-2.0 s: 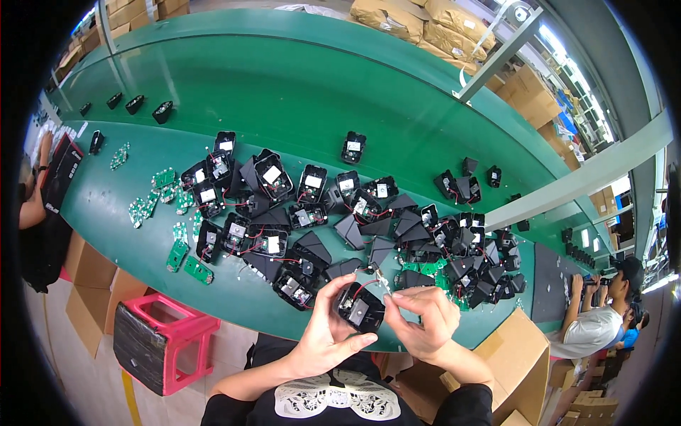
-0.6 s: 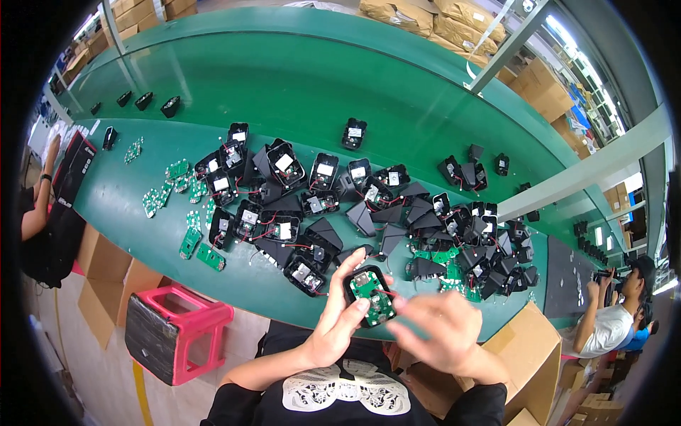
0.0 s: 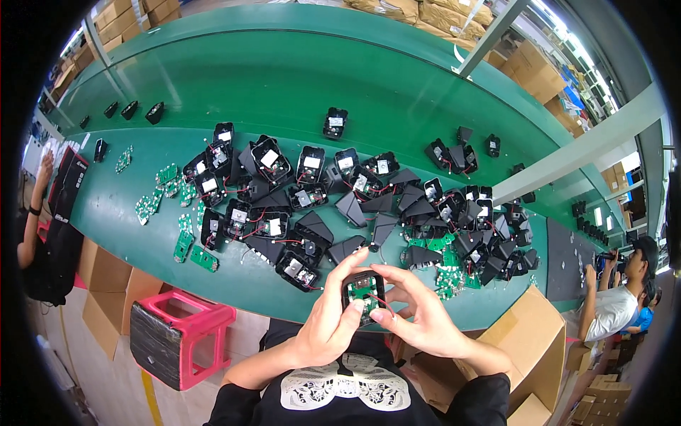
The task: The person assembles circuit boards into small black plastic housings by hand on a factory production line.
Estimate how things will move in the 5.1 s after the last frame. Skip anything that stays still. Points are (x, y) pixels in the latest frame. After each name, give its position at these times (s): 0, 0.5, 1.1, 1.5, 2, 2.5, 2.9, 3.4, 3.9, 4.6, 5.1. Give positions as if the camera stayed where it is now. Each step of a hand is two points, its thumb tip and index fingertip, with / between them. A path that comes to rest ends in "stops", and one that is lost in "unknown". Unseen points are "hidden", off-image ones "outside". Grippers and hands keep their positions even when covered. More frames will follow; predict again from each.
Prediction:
black plastic housing: (363, 297) (349, 296) (356, 283) (372, 304) (379, 303) (386, 302) (373, 307) (378, 302) (365, 295) (352, 301) (335, 297)
green circuit board: (363, 297) (350, 296) (364, 300) (372, 303) (377, 302) (375, 305) (373, 307) (377, 308) hidden hidden hidden
left hand: (362, 299)/(355, 249) (349, 295)/(348, 243) (353, 294)/(347, 231) (366, 317)/(363, 251) (369, 319)/(371, 255) (373, 322)/(375, 260) (365, 324)/(367, 258) (368, 325)/(374, 258) (363, 312)/(354, 255) (352, 312)/(341, 272) (348, 311)/(314, 268)
right hand: (374, 315)/(377, 262) (395, 316)/(382, 277) (388, 305)/(382, 296) (383, 310)/(379, 300) (390, 313)/(381, 306) (384, 317)/(396, 299) (395, 319)/(402, 304) (381, 319)/(379, 311) (375, 302)/(376, 293) (361, 307)/(360, 296) (353, 314)/(351, 300)

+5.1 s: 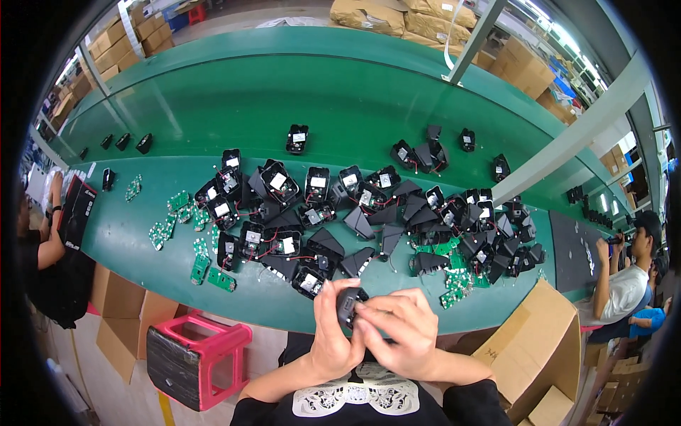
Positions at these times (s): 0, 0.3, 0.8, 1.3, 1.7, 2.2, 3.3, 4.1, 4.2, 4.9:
black plastic housing: (350, 306) (341, 291) (214, 142) (191, 131) stops
green circuit board: hidden (340, 290) (216, 141) (190, 129) stops
black plastic housing: (297, 140) (297, 140) (297, 140) (355, 113) (339, 98) (371, 287) (370, 301) (373, 303) (375, 303) (379, 312)
green circuit board: hidden hidden hidden hidden (457, 299) (405, 267) (395, 314) (395, 317) (395, 316) (383, 314)
left hand: (363, 317)/(329, 277) (341, 288)/(327, 242) (218, 130)/(217, 127) (270, 135)/(306, 129) (274, 126)/(282, 109) (367, 292)/(375, 279) (362, 319)/(373, 264) (365, 323)/(379, 270) (366, 324)/(377, 277) (378, 320)/(384, 285)
right hand: (369, 318)/(366, 305) (375, 312)/(359, 284) (457, 254)/(454, 245) (466, 300)/(463, 284) (462, 307)/(457, 300) (422, 278)/(409, 255) (417, 301)/(411, 290) (416, 304)/(412, 294) (416, 303)/(411, 292) (394, 309)/(386, 285)

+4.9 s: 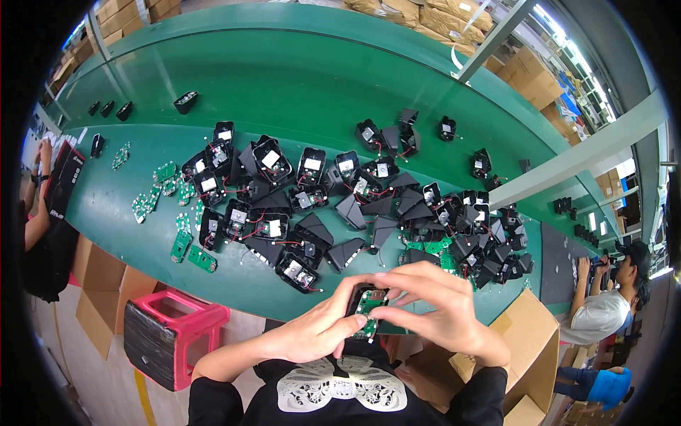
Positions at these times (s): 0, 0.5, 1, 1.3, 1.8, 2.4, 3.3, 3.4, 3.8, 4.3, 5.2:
black plastic housing: (365, 310) (360, 294) (355, 272) (369, 288) (364, 299) (372, 297) (378, 300) (379, 303) (377, 306) (368, 320) (360, 298)
green circuit board: (369, 312) (360, 294) (362, 296) (364, 297) (366, 299) (371, 297) (380, 298) (380, 302) (374, 311) (368, 321) (360, 312)
left hand: (364, 318)/(371, 281) (356, 295)/(359, 255) (349, 290)/(360, 239) (350, 294)/(382, 257) (362, 313)/(365, 259) (371, 314)/(371, 261) (380, 321)/(374, 264) (380, 324)/(373, 266) (373, 321)/(378, 269) (359, 335)/(383, 291) (362, 316)/(360, 261)
right hand: (381, 308)/(376, 283) (372, 308)/(375, 269) (379, 313)/(373, 300) (374, 305)/(368, 305) (385, 310)/(377, 297) (383, 309)/(381, 296) (391, 305)/(391, 310) (388, 310)/(390, 307) (383, 309)/(388, 301) (389, 333)/(380, 315) (379, 307)/(373, 299)

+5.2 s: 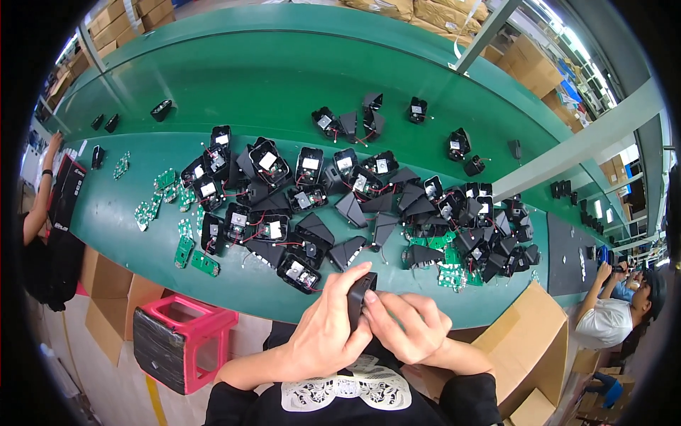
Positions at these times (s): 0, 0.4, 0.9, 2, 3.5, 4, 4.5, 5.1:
black plastic housing: (362, 298) (357, 307) (356, 310) (288, 158) (183, 107) stops
green circuit board: (363, 313) (359, 309) hidden (289, 159) (182, 104) stops
black plastic housing: (326, 122) (326, 122) (326, 122) (326, 122) (285, 100) (278, 211) (342, 283) (367, 295)
bunch of black plastic housings: (363, 121) (363, 121) (363, 121) (363, 121) (338, 109) (488, 178) (518, 226) hidden
left hand: (364, 317)/(360, 263) (364, 323)/(355, 271) (363, 321)/(354, 276) (291, 164)/(288, 129) (276, 118)/(281, 98) (267, 196)/(288, 192) (344, 284)/(359, 267) (369, 303)/(376, 269)
right hand: (382, 307)/(374, 299) (375, 314)/(370, 302) (370, 312)/(372, 299) (398, 254)/(386, 231) (326, 117)/(336, 91) (472, 213)/(467, 175) (503, 243)/(508, 215) (472, 289)/(471, 283)

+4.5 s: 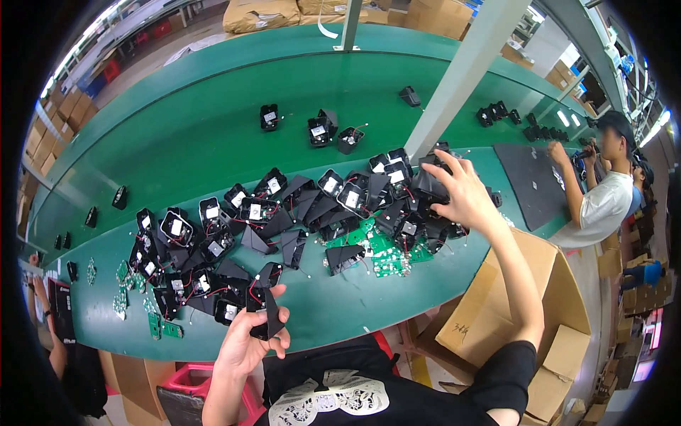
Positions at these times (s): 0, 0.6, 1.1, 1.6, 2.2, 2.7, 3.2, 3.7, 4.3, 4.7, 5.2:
black plastic housing: (263, 312) (295, 315) (295, 329) (294, 328) (303, 328) (306, 332) (295, 325) (278, 316) (263, 312) (255, 307) (278, 318)
green circuit board: hidden (403, 273) (305, 322) (287, 333) (299, 337) (296, 340) (284, 327) (271, 317) (269, 319) stops
left hand: (262, 313)/(279, 290) (293, 324)/(295, 287) (287, 326)/(299, 306) (272, 337)/(299, 303) (295, 347)/(301, 302) (301, 345)/(299, 307) (277, 330)/(281, 292) (263, 323)/(251, 287) (262, 322)/(242, 285) (251, 318)/(227, 280) (275, 339)/(246, 286)
right hand: (440, 202)/(429, 171) (416, 268)/(414, 261) (307, 293)/(296, 295) (304, 312)/(288, 303) (303, 323)/(293, 311) (302, 327)/(294, 319) (307, 339)/(287, 293) (285, 327)/(270, 291) (304, 313)/(282, 309) (284, 324)/(285, 323) (288, 328)/(284, 317)

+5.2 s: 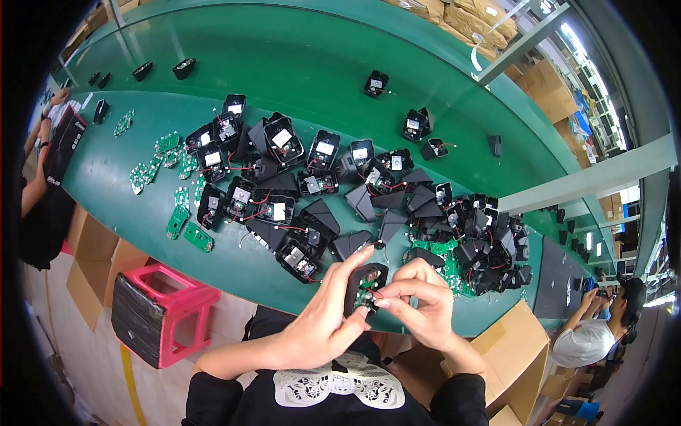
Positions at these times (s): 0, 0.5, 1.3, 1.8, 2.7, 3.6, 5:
black plastic housing: (365, 290) (375, 292) (376, 299) (371, 296) (374, 303) (359, 281) (360, 293)
left hand: (362, 311)/(364, 248) (378, 314)/(369, 258) (383, 311)/(374, 273) (380, 307)/(367, 273) (376, 311)/(374, 287) (353, 295)/(366, 251) (360, 312)/(355, 246)
right hand: (377, 304)/(381, 293) (376, 300)/(384, 289) (375, 305)/(386, 296) (377, 303)/(387, 295) (383, 302)/(402, 277) (379, 300)/(390, 285) (375, 302)/(373, 293)

